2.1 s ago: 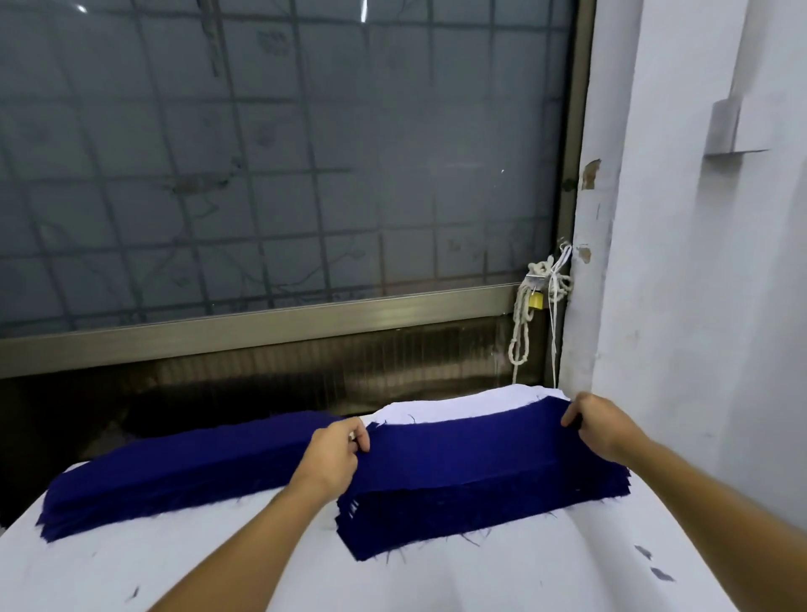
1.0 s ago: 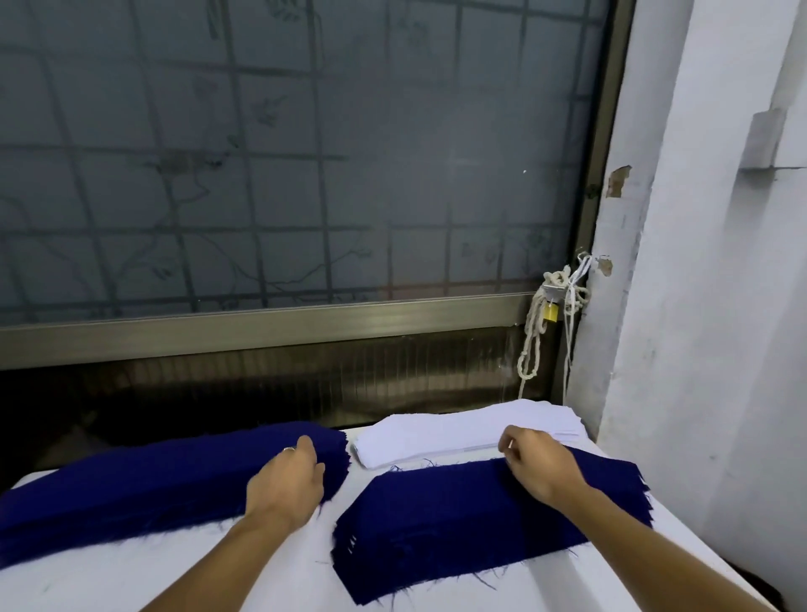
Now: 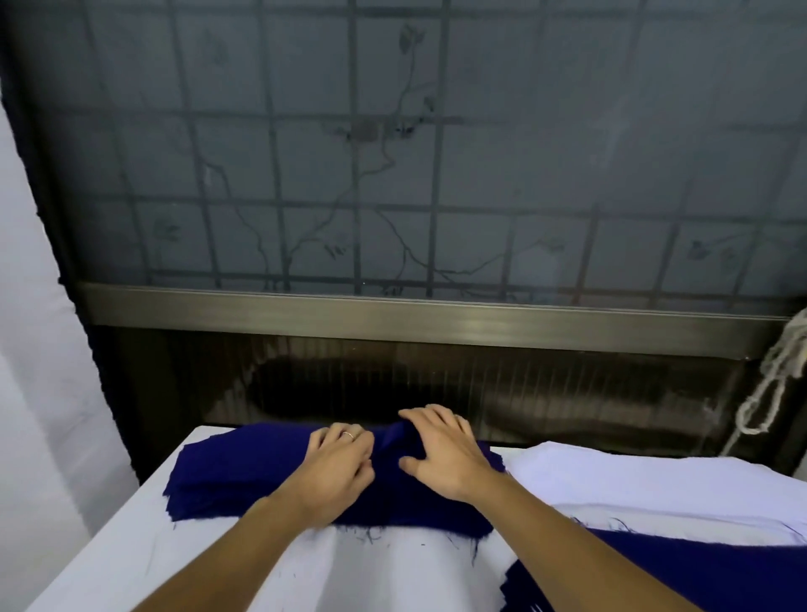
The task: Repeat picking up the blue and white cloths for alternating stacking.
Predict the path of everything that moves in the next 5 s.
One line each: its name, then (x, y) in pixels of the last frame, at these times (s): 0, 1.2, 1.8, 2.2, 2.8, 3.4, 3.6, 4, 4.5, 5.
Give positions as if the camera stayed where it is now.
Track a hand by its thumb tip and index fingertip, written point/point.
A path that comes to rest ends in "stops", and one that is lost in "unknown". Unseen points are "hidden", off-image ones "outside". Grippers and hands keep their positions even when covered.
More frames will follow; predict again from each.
blue cloth strip: (322, 449) (467, 563) outside outside outside stops
white cloth strip: (662, 483) (662, 483) (662, 483) (662, 483) (662, 483) (662, 483) (662, 483) (689, 481) (690, 481) (696, 480)
left hand: (368, 459)/(367, 469) (275, 481)/(282, 494) outside outside outside (546, 469)/(534, 476) (560, 459)/(538, 450) (562, 466)/(547, 455) (561, 456)/(553, 436) (575, 437)/(566, 443)
right hand: (398, 455)/(397, 411) (638, 529)/(630, 524) outside outside outside (648, 493)/(644, 488) (613, 471)/(614, 469) (593, 461)/(595, 453) (590, 467)/(588, 441) (580, 446)/(578, 428)

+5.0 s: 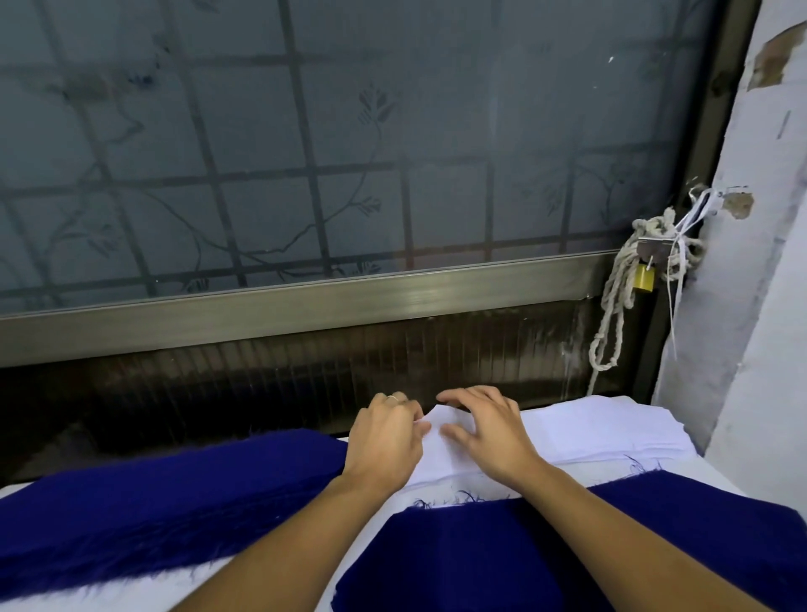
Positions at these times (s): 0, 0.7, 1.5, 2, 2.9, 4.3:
white cloth strip: (542, 432) (361, 436) outside outside outside hidden
left hand: (428, 411)/(421, 419) (219, 390)/(222, 420) outside outside outside (425, 443)/(403, 438)
right hand: (441, 418)/(440, 399) (470, 423)/(490, 428) outside outside outside (485, 443)/(490, 445)

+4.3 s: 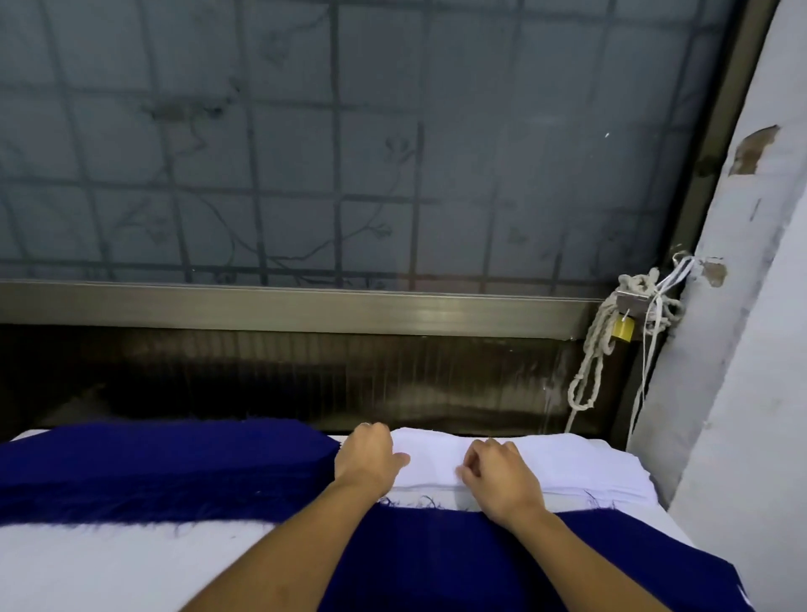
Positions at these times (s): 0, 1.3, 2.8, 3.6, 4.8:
white cloth strip: (523, 458) (459, 422) outside outside outside
left hand: (404, 450)/(386, 443) (393, 403)/(379, 372) outside outside outside
right hand: (459, 458)/(464, 461) (487, 444)/(499, 444) outside outside outside

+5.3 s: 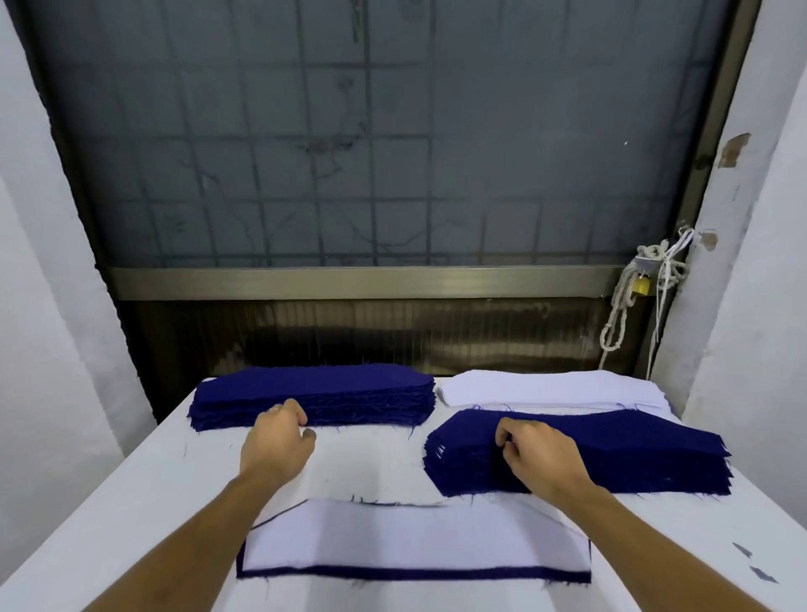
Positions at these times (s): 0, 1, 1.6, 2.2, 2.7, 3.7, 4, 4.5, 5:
white cloth strip: (414, 535) (414, 535) (414, 535) (414, 535) (414, 535) hidden hidden hidden (503, 486)
blue cloth strip: (315, 381) (336, 376) (355, 363) (367, 363) (390, 390) (414, 533) (411, 534) (407, 533) (413, 526)
left hand: (307, 423)/(303, 416) (335, 382)/(335, 386) (365, 366)/(362, 355) (301, 344)/(299, 343) (282, 370)/(280, 349) (274, 505)/(281, 505) (264, 508)/(271, 506) (269, 507)/(263, 501) (295, 510)/(272, 519)
right hand: (507, 436)/(498, 441) (382, 371)/(381, 350) (375, 357)/(369, 352) (441, 346)/(442, 344) (489, 368)/(486, 369) (524, 497)/(524, 503) (527, 501)/(530, 505) (516, 510)/(526, 504) (520, 505)/(536, 500)

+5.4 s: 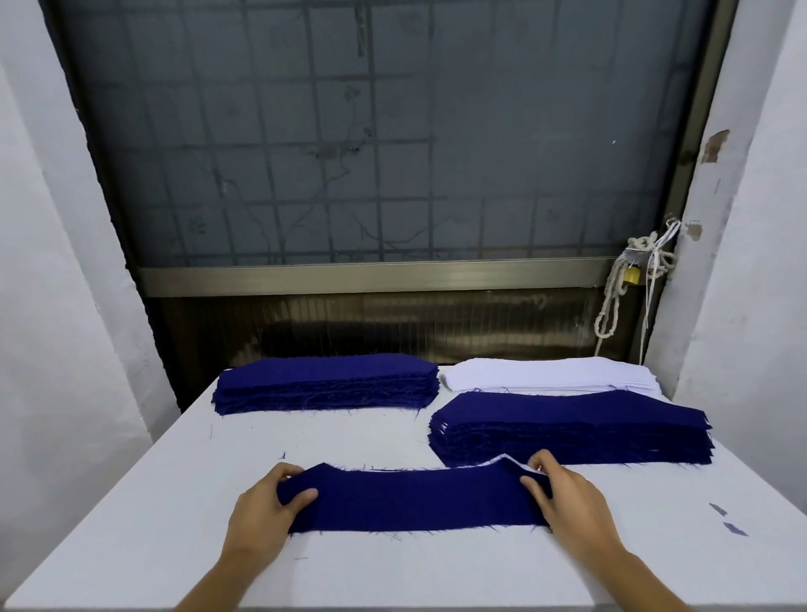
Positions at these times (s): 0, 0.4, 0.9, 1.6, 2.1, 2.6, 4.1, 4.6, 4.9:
white cloth strip: (498, 458) (525, 413) hidden hidden hidden hidden hidden hidden hidden
blue cloth strip: (416, 500) (440, 460) (544, 396) (558, 406) (570, 405) stops
blue cloth strip: (327, 370) (327, 370) (327, 370) (327, 370) (327, 370) (327, 370) (395, 357) (416, 405) (420, 466)
left hand: (312, 489)/(304, 481) (325, 421)/(328, 409) (429, 373)/(445, 373) (449, 403)/(443, 409) (366, 354)/(364, 357) (344, 364)/(336, 369) (314, 345)/(317, 356) (308, 386)/(317, 394) (313, 435)/(302, 446)
right hand: (528, 479)/(532, 473) (576, 444)/(572, 438) (665, 401)/(642, 388) (683, 417)/(673, 411) (504, 366)/(496, 365) (420, 356)/(414, 355) (470, 344)/(468, 345) (510, 383)/(504, 377) (515, 426)/(515, 419)

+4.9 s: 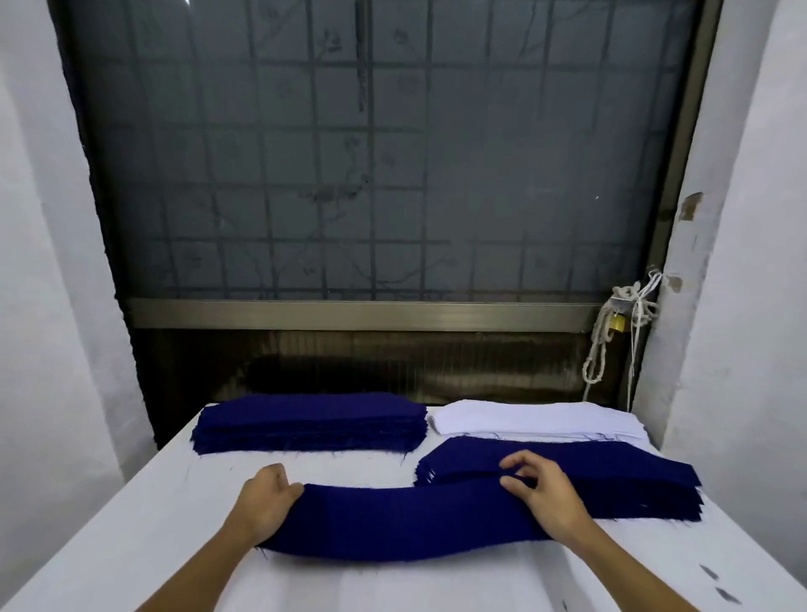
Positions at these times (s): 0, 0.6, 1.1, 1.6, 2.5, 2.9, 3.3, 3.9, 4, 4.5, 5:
blue cloth strip: (403, 521) (414, 582) (418, 575) (429, 551) stops
white cloth strip: (538, 418) (538, 418) (538, 418) (538, 418) (538, 418) (555, 404) (559, 403) (496, 368) (482, 361) (438, 374) (416, 431)
left hand: (294, 483)/(282, 495) (289, 540)/(278, 558) (285, 528)/(281, 534) (393, 419)/(377, 416) (468, 413)/(456, 414) (469, 406)/(462, 394) (475, 395)/(468, 399) (439, 351)/(433, 368) (421, 345)/(416, 364) (354, 351)/(352, 373) (316, 406)/(318, 416)
right hand: (502, 479)/(502, 471) (521, 536)/(519, 539) (545, 532)/(532, 530) (543, 452)/(537, 449) (512, 413)/(509, 412) (512, 413)/(509, 413) (503, 409)/(505, 390) (509, 382)/(510, 384) (515, 380)/(516, 383) (493, 400)/(496, 404) (484, 430)/(491, 443)

